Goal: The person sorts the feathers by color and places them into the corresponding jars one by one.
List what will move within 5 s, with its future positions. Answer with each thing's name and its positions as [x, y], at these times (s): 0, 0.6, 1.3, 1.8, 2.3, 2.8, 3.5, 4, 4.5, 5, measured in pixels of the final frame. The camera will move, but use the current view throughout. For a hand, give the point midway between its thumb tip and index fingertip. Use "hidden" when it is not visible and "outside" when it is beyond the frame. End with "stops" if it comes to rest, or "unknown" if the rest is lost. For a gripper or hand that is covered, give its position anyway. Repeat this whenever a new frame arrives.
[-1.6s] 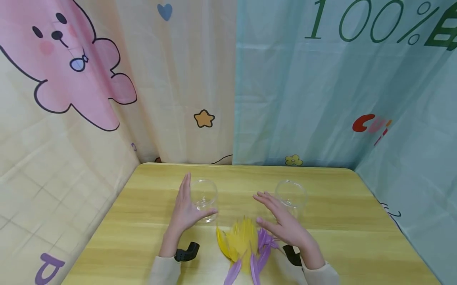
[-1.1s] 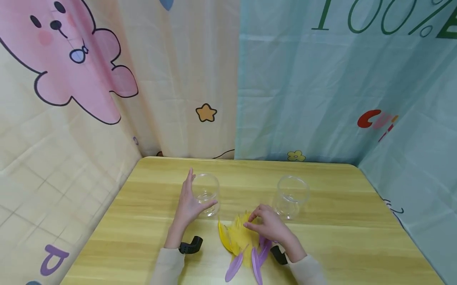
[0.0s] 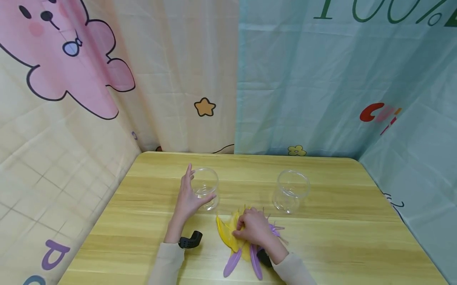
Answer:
yellow feather: hidden hidden hidden [243, 222] [239, 214] [236, 196] [210, 177] [201, 186] stops
right hand: [235, 235] [239, 225] [244, 224] [240, 211] [238, 206] [239, 180] [216, 165] [223, 189] [230, 216] [229, 217]

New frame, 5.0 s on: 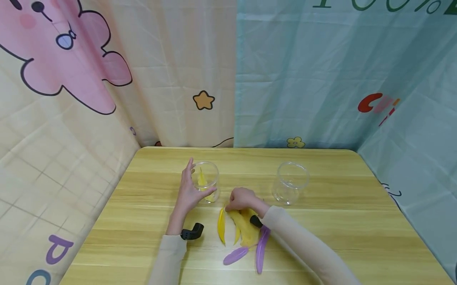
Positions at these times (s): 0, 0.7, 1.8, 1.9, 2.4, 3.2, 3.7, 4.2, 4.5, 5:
yellow feather: [239, 222] [237, 200] [212, 174] [211, 176] [214, 179] [214, 179] [214, 179] [214, 179] [214, 179] hidden
yellow feather: hidden hidden hidden hidden [246, 222] [246, 222] [246, 221] [240, 203] [231, 188] [217, 166]
right hand: [230, 209] [233, 184] [214, 163] [215, 165] [230, 180] [244, 203] [243, 202] [237, 185] [234, 167] [228, 148]

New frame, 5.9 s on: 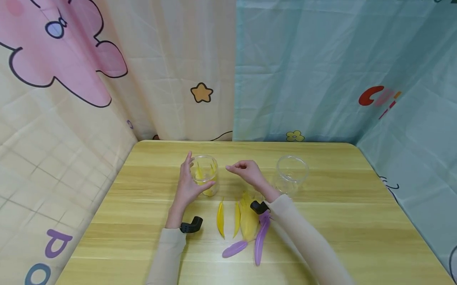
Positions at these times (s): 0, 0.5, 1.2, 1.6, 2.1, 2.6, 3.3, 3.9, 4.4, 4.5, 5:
yellow feather: [246, 216] [246, 216] [246, 216] [246, 214] [246, 204] [223, 179] [209, 160] [206, 170] stops
right hand: [227, 170] [242, 193] [244, 194] [245, 195] [241, 183] [232, 155] [219, 146] [211, 159] [229, 186] [232, 191] [235, 197]

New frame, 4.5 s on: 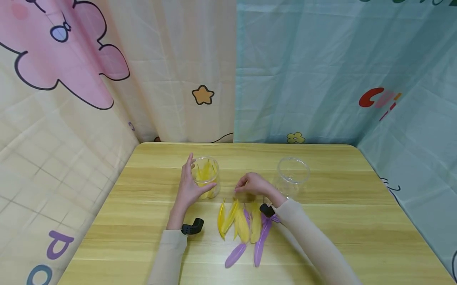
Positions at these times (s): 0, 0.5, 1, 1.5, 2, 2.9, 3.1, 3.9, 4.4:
yellow feather: [231, 218] [231, 218] [231, 218] [231, 218] [230, 217] [228, 197] [223, 182] [207, 171] hidden
right hand: [233, 192] [236, 198] [238, 199] [238, 201] [238, 201] [236, 181] [234, 169] [213, 169] [234, 192]

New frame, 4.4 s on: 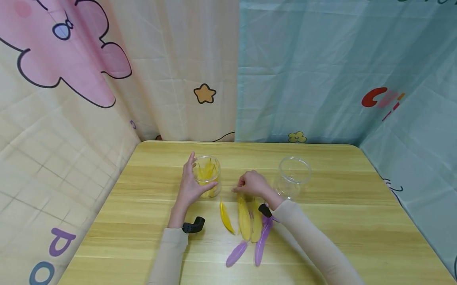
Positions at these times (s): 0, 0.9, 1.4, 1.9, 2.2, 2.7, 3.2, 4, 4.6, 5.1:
yellow feather: [244, 219] [245, 221] [243, 219] [234, 196] [226, 175] [210, 165] [208, 171] hidden hidden hidden
yellow feather: hidden hidden hidden [240, 220] [240, 220] [240, 220] [240, 220] [240, 221] [244, 217] [229, 178]
right hand: [235, 191] [240, 201] [238, 197] [234, 179] [232, 157] [216, 154] [222, 171] [239, 200] [240, 193] [232, 163]

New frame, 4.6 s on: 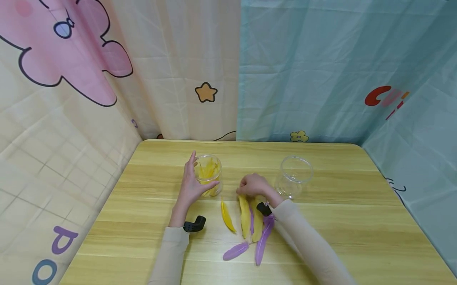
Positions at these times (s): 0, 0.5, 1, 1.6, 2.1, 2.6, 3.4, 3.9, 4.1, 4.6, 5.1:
yellow feather: [245, 216] [230, 177] [212, 167] [209, 170] hidden hidden hidden hidden hidden hidden hidden
yellow feather: [258, 221] [258, 221] [258, 221] [258, 221] [258, 221] [257, 220] [255, 203] [223, 184] [213, 170] [209, 170] [209, 171]
right hand: [241, 192] [234, 162] [223, 149] [224, 160] [247, 194] [252, 201] [248, 186] [227, 158] [222, 149] [208, 159] [232, 175]

